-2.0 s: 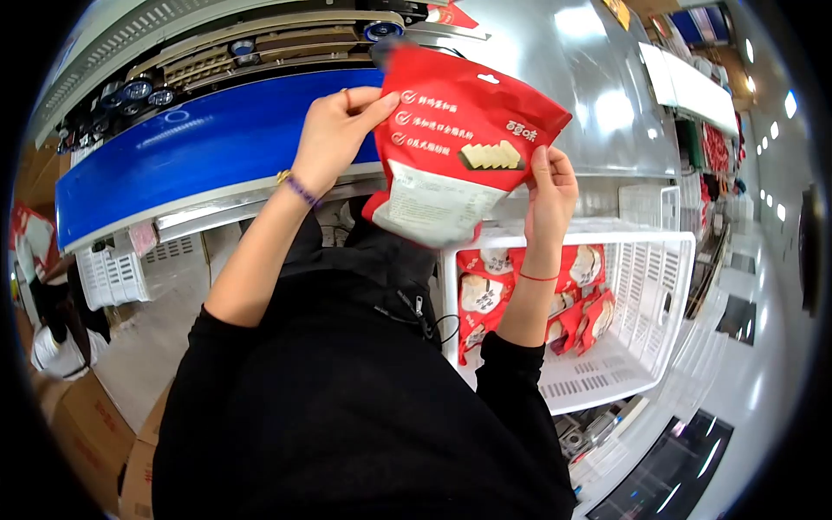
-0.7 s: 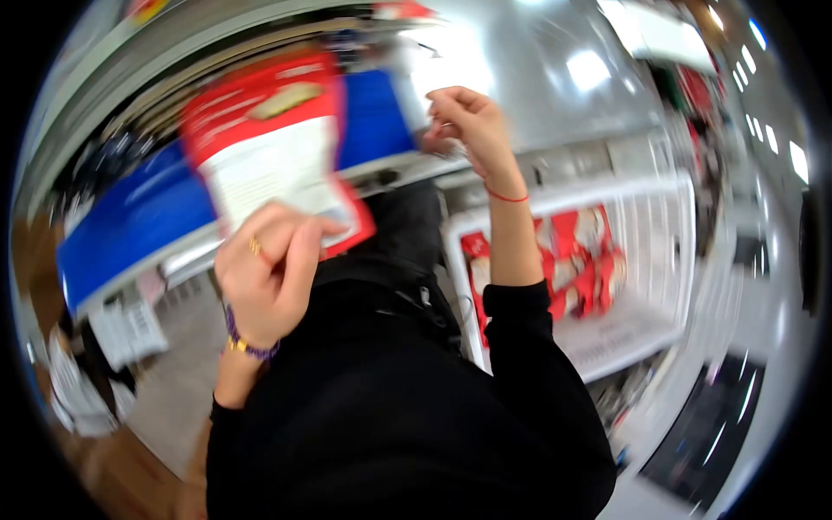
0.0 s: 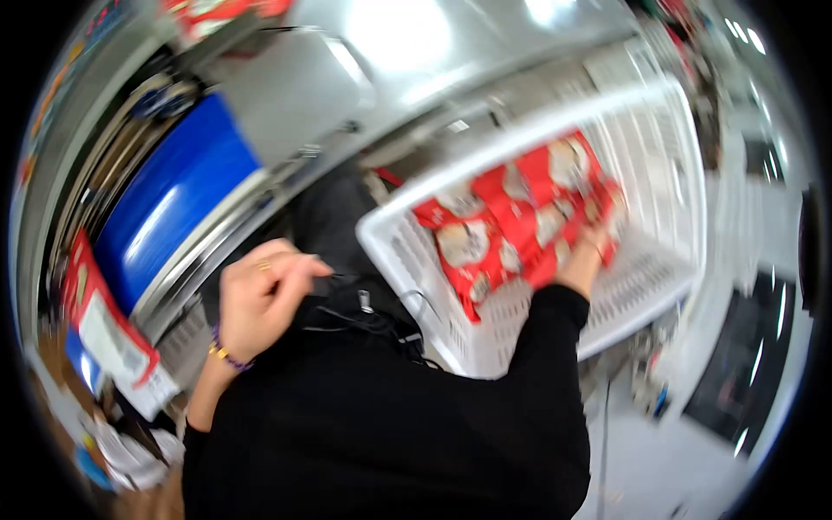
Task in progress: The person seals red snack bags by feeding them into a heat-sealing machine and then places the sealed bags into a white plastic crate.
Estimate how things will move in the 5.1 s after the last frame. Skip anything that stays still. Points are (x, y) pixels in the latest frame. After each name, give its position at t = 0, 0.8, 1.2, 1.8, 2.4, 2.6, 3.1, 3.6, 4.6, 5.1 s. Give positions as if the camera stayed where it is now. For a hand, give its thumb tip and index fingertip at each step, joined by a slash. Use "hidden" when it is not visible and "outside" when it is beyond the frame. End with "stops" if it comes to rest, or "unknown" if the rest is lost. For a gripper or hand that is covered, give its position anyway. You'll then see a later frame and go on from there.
red snack bag: (603, 214) (114, 341) (142, 292) (198, 156) (145, 228) (129, 248) (129, 248) (129, 248) (129, 248) hidden
red snack bag: hidden hidden hidden hidden hidden (479, 332) (575, 228) (485, 260) (210, 167) (195, 164)
left hand: (305, 259)/(318, 266) (194, 286)/(189, 260) (158, 247)/(160, 223) (181, 106)/(194, 109) (89, 257)/(107, 254) (142, 305)/(163, 309) (339, 280)/(341, 285) (385, 299)/(384, 204) (190, 127)/(204, 135) (150, 120)/(164, 124)
right hand: (605, 207)/(603, 200) (198, 306)/(188, 248) (284, 179)/(294, 138) (314, 25)/(336, 20) (183, 94)/(205, 86) (247, 104)/(256, 123) (569, 226)/(556, 220) (543, 246)/(527, 264) (339, 58)/(341, 52) (253, 35)/(286, 30)

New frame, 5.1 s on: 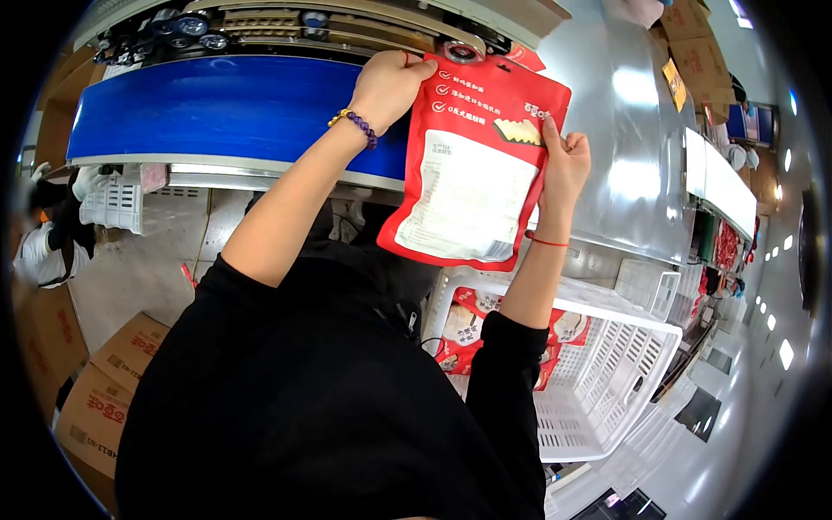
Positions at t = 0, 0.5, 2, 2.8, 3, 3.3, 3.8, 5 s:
red snack bag: (474, 162) (363, 154) (363, 154) hidden hidden hidden hidden hidden
red snack bag: hidden hidden (494, 304) (518, 202) (519, 188) (460, 161) (374, 160) (374, 160)
left hand: (435, 60)/(430, 72) (290, 119)/(293, 137) (472, 267)/(483, 234) (493, 116)/(483, 122) (485, 93)/(479, 103) (415, 54)/(409, 73) (358, 235)/(360, 263) (473, 353)/(534, 290)
right hand: (550, 118)/(568, 143) (503, 114)/(506, 124) (539, 339)/(610, 323) (583, 190)/(580, 187) (580, 158)/(580, 165) (534, 109)/(540, 121) (480, 176)/(476, 167) (554, 373)/(553, 345)

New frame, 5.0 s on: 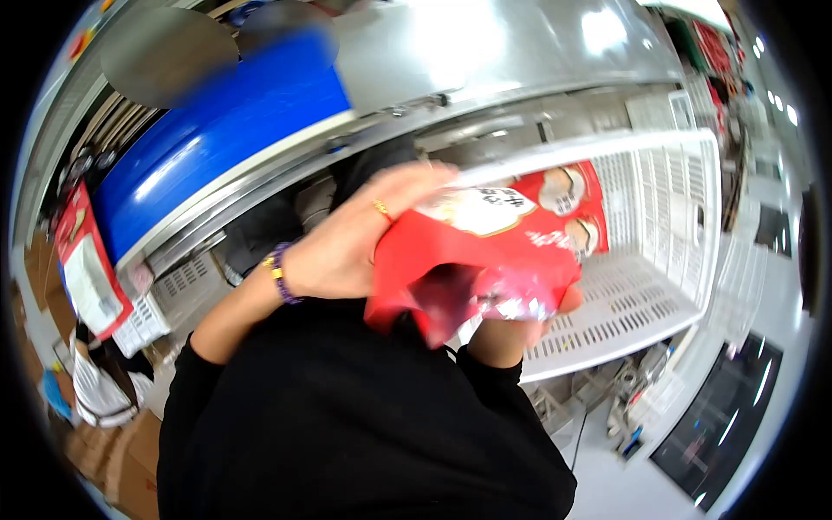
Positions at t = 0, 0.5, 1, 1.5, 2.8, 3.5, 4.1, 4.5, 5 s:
red snack bag: (474, 253) (238, 196) (332, 87) (357, 64) (333, 147) (333, 147) (333, 147) hidden hidden
red snack bag: hidden hidden hidden hidden (508, 282) (570, 279) (240, 141) (298, 72) (318, 61)
left hand: (421, 276)/(443, 162) (242, 211)/(234, 155) (262, 68)/(278, 78) (271, 19)/(281, 29) (420, 264)/(420, 287) (453, 284)/(497, 201) (252, 133)/(255, 123) (297, 64)/(302, 65) (285, 28)/(299, 43)
right hand: (568, 250)/(549, 217) (311, 193)/(309, 140) (437, 43)/(424, 44) outside (542, 263)/(528, 260) (616, 258)/(607, 255) (364, 111)/(371, 97) (451, 34)/(448, 36) outside

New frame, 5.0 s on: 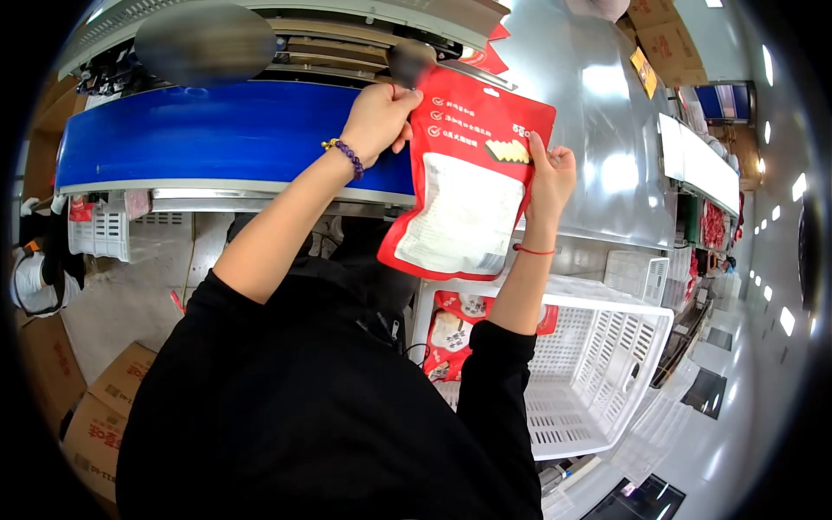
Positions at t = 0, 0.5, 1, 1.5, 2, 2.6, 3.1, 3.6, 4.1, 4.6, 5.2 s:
red snack bag: (468, 175) (413, 205) (359, 214) (359, 214) (359, 214) (359, 214) hidden hidden hidden hidden hidden
red snack bag: (546, 317) (546, 317) (535, 319) (532, 326) (482, 361) (433, 301) (503, 235) (499, 206) (477, 236) (62, 236) (62, 236)
left hand: (421, 90)/(421, 109) (301, 99)/(304, 97) (460, 282)/(472, 279) (456, 286)/(467, 282) (435, 374)/(489, 320) (401, 259)/(408, 237) (450, 162)/(442, 154) (441, 113)/(439, 126) (395, 106)/(367, 133) (451, 283)/(455, 286) (481, 301)/(483, 300)
right hand: (538, 134)/(550, 150) (489, 112)/(515, 140) (537, 330)/(533, 331) (534, 344)/(529, 341) (529, 365)/(545, 336) (470, 282)/(489, 267) (547, 254)/(537, 229) (549, 168)/(561, 187) (533, 144)/(548, 168) (547, 334)/(530, 331) (459, 296)/(453, 303)

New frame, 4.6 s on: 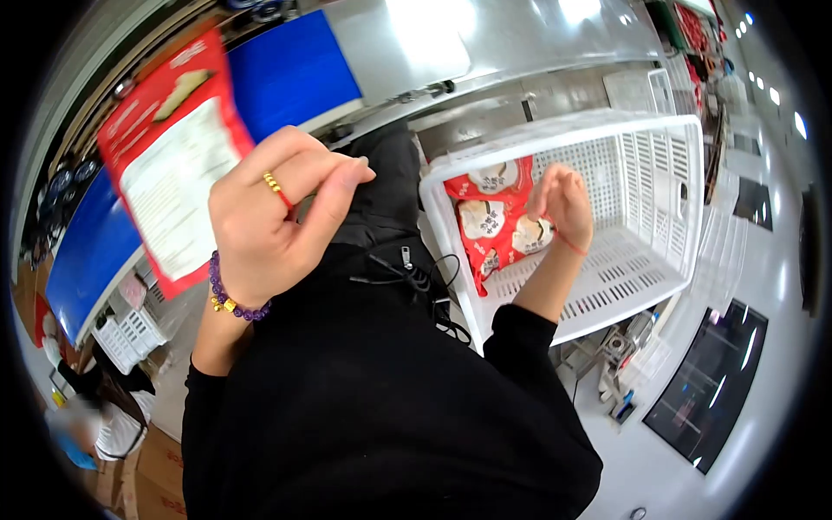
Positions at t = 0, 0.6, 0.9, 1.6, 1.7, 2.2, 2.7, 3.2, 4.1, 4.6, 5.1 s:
red snack bag: (494, 177) (494, 179) (499, 183) (381, 164) (389, 168) (388, 164) (397, 70) (352, 76) (81, 275) stops
red snack bag: (530, 234) (530, 234) (530, 234) (530, 234) (530, 234) (530, 234) (530, 234) (530, 234) (530, 234) (564, 225) (466, 370)
left hand: (341, 162)/(348, 163) (430, 166)/(433, 164) (408, 173)/(413, 148) (300, 250)/(289, 198) (310, 255)/(298, 193) (305, 186)/(305, 148) (301, 20)/(306, 34) (226, 28)/(239, 37) (364, 140)/(368, 154) (370, 152)/(376, 167) (468, 289)/(515, 187)
right hand: (557, 174)/(536, 180) (462, 181)/(460, 190) (518, 192)/(511, 186) (518, 229)/(527, 181) (431, 218)/(453, 161) (384, 172)/(390, 138) (468, 14)/(463, 15) outside (520, 232)/(511, 232) (544, 248)/(538, 254) (586, 231)/(578, 178)

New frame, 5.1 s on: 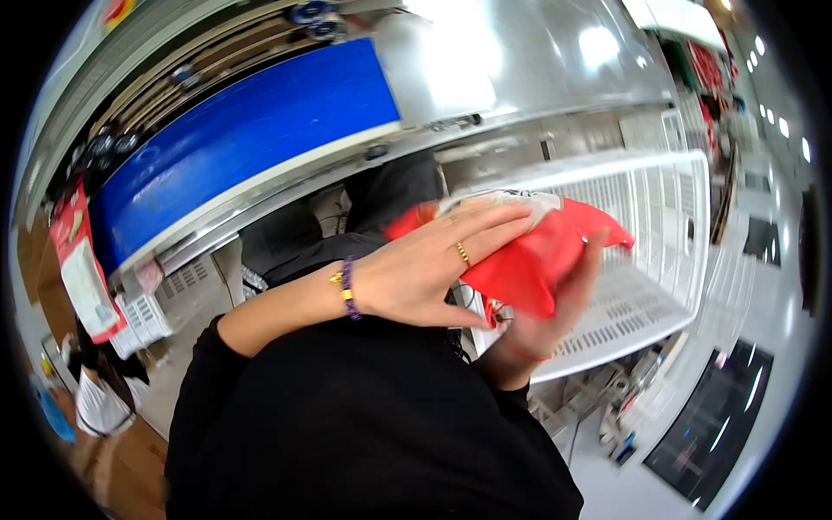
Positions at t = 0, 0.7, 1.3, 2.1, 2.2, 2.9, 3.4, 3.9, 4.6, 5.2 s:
red snack bag: (526, 244) (275, 116) (407, 48) (324, 87) (197, 151) (197, 151) (197, 151) (197, 151) hidden hidden
red snack bag: (496, 249) (496, 249) (496, 249) hidden hidden (492, 249) (507, 230) (412, 183) (442, 106) (377, 95)
left hand: (481, 311)/(531, 217) (314, 141)/(342, 141) (353, 32)/(360, 49) (187, 110)/(205, 138) (169, 142)/(185, 163) (393, 157)/(386, 177) (426, 243)/(448, 154) (322, 195)/(331, 162) (355, 43)/(361, 61) (255, 49)/(266, 71)
right hand: (594, 261)/(589, 212) (480, 127)/(477, 104) (500, 40)/(514, 47) (397, 14)/(426, 22) (357, 34)/(378, 36) (496, 273)/(493, 277) (563, 251)/(540, 225) (532, 250)/(568, 180) (505, 55)/(505, 57) (411, 11)/(437, 21)

